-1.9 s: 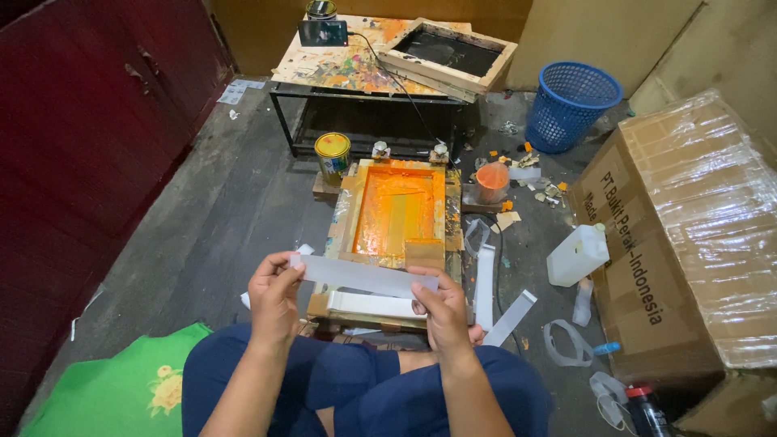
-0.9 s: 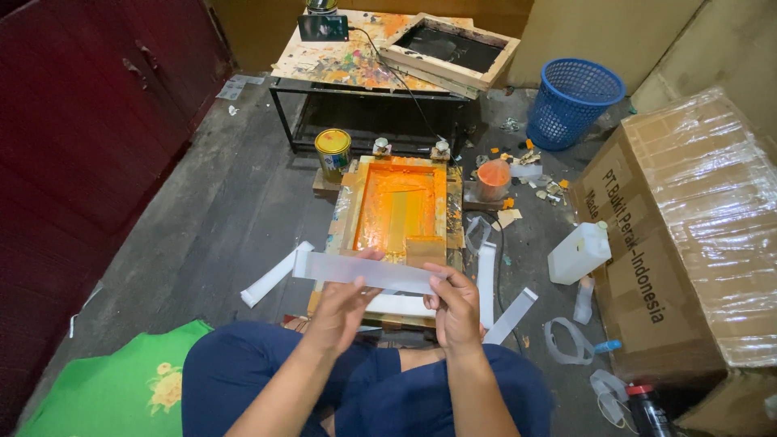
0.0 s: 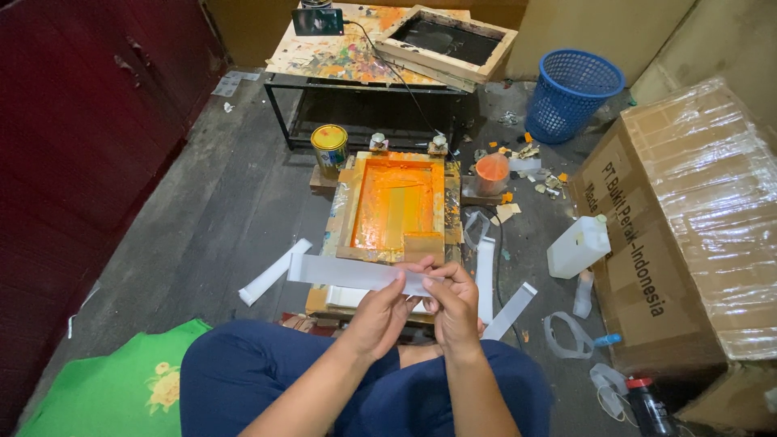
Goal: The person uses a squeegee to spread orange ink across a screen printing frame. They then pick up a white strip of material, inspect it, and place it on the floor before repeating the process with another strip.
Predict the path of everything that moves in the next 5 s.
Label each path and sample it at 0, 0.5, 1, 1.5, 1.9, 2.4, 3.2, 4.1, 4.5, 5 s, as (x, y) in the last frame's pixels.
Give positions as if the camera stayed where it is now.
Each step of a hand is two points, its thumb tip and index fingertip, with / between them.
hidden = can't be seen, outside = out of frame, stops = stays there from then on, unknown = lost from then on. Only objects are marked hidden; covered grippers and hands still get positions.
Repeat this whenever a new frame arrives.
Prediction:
translucent white strip: (361, 276) (385, 271) (393, 264) (393, 263) (391, 260) (390, 260) (398, 274) (399, 265) stops
left hand: (403, 272)/(422, 265) (361, 257)/(375, 252) (341, 262)/(352, 243) (337, 261)/(337, 251) (335, 260)/(332, 252) (327, 257)/(325, 248) (339, 271)/(333, 244) (339, 264)/(341, 241) (342, 261)/(347, 253) (344, 259)/(346, 256)
right hand: (423, 279)/(431, 274) (444, 273)/(449, 269) (452, 272)/(455, 267) (452, 268)/(455, 264) (451, 267)/(453, 261) (450, 272)/(452, 261) (452, 282)/(461, 266) (453, 268)/(442, 242) (456, 264)/(437, 246) (459, 264)/(441, 247)

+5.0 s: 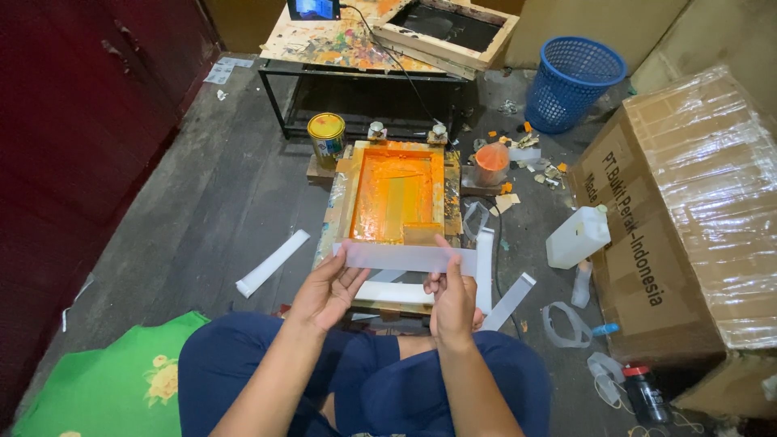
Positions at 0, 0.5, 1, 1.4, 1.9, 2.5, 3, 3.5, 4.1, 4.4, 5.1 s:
translucent white strip: (404, 257) (404, 259) (404, 259) (410, 260) (427, 269) (429, 283) (434, 282) (421, 276) (369, 265) (360, 263) (362, 262)
left hand: (343, 251)/(345, 248) (342, 250)/(343, 249) (342, 251)/(342, 251) (349, 258)/(349, 256) (363, 262)/(369, 252) (388, 282)/(391, 277) (385, 278)/(388, 277) (358, 267)/(365, 258) (308, 250)/(314, 242) (296, 249)/(303, 240) (302, 248)/(307, 238)
right hand: (460, 256)/(441, 239) (459, 257)/(441, 239) (459, 256)/(440, 239) (463, 257)/(446, 239) (430, 263)/(422, 246) (393, 277)/(388, 264) (398, 274)/(391, 266) (406, 272)/(400, 259) (413, 270)/(406, 257) (412, 271)/(406, 258) (416, 270)/(415, 256)

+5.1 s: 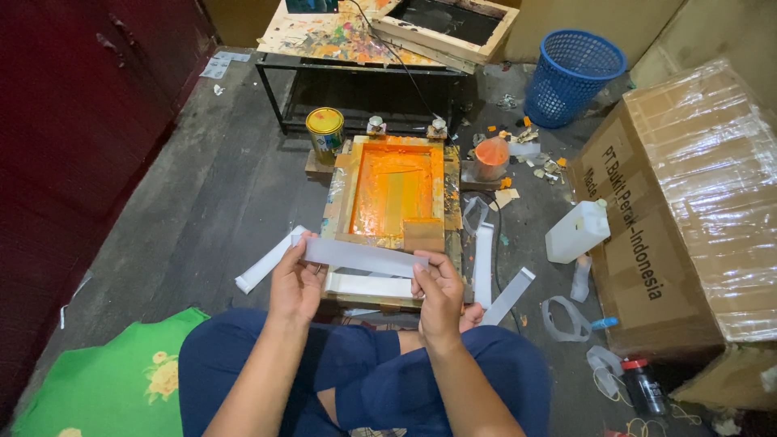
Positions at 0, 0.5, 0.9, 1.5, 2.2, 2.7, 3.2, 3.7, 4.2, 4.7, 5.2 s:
translucent white strip: (363, 257) (364, 257) (363, 254) (365, 268) (360, 275) (382, 282) (390, 287) (356, 298) (340, 318) (340, 324) (329, 322)
left hand: (302, 243)/(307, 234) (303, 241)/(306, 232) (321, 245)/(327, 229) (398, 266)/(407, 249) (389, 267)/(398, 258) (373, 278)/(384, 264) (349, 295)/(361, 277) (317, 306)/(323, 286) (302, 320)/(302, 299) (297, 330)/(298, 311) (285, 327)/(287, 310)
right hand: (417, 265)/(417, 251) (419, 265)/(418, 252) (425, 263)/(425, 251) (402, 269)/(408, 264) (411, 270)/(416, 265) (445, 272)/(455, 267) (453, 276)/(464, 268) (420, 286)/(433, 282) (406, 311)/(416, 307) (409, 315)/(418, 311) (397, 313)/(407, 311)

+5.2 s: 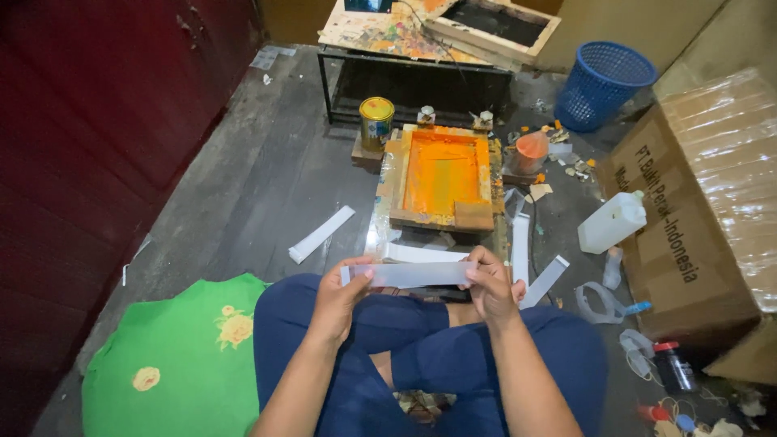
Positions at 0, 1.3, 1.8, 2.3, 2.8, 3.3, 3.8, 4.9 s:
translucent white strip: (408, 274) (322, 213) (326, 223) (326, 226) (326, 226) (328, 227) stops
left hand: (375, 272)/(373, 260) (307, 236)/(301, 228) (312, 251)/(308, 237) (306, 256)/(304, 244) (308, 254)/(305, 241) (310, 254)/(309, 241) (310, 259)/(308, 247) (312, 259)/(308, 248)
right hand: (468, 270)/(475, 271) (346, 187)/(343, 184) (345, 206)/(342, 201) (341, 214)/(338, 203) (340, 217)/(339, 201) (342, 221)/(340, 203) (347, 220)/(338, 208) (350, 220)/(342, 213)

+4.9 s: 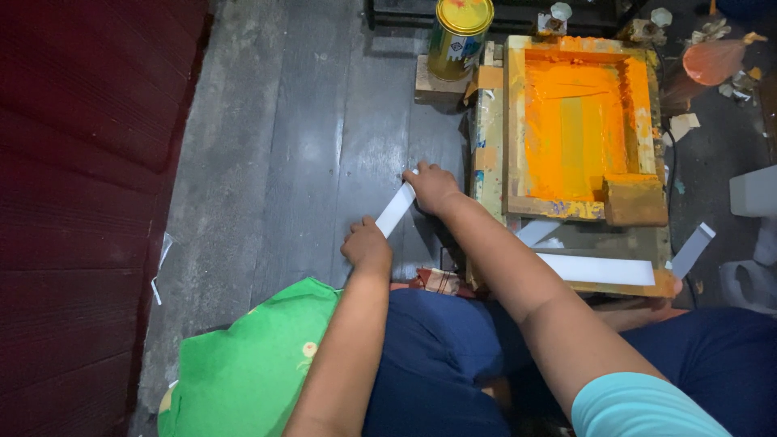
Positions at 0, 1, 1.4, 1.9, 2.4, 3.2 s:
left hand: (376, 246)/(368, 232) (373, 245)/(368, 231) (373, 245)/(369, 231) (375, 242)/(370, 229) (374, 239)/(367, 221) (535, 277)/(511, 230)
right hand: (422, 192)/(409, 181) (422, 195)/(408, 179) (422, 193)/(410, 180) (421, 193)/(408, 177) (415, 191)/(398, 169) (591, 272)/(595, 228)

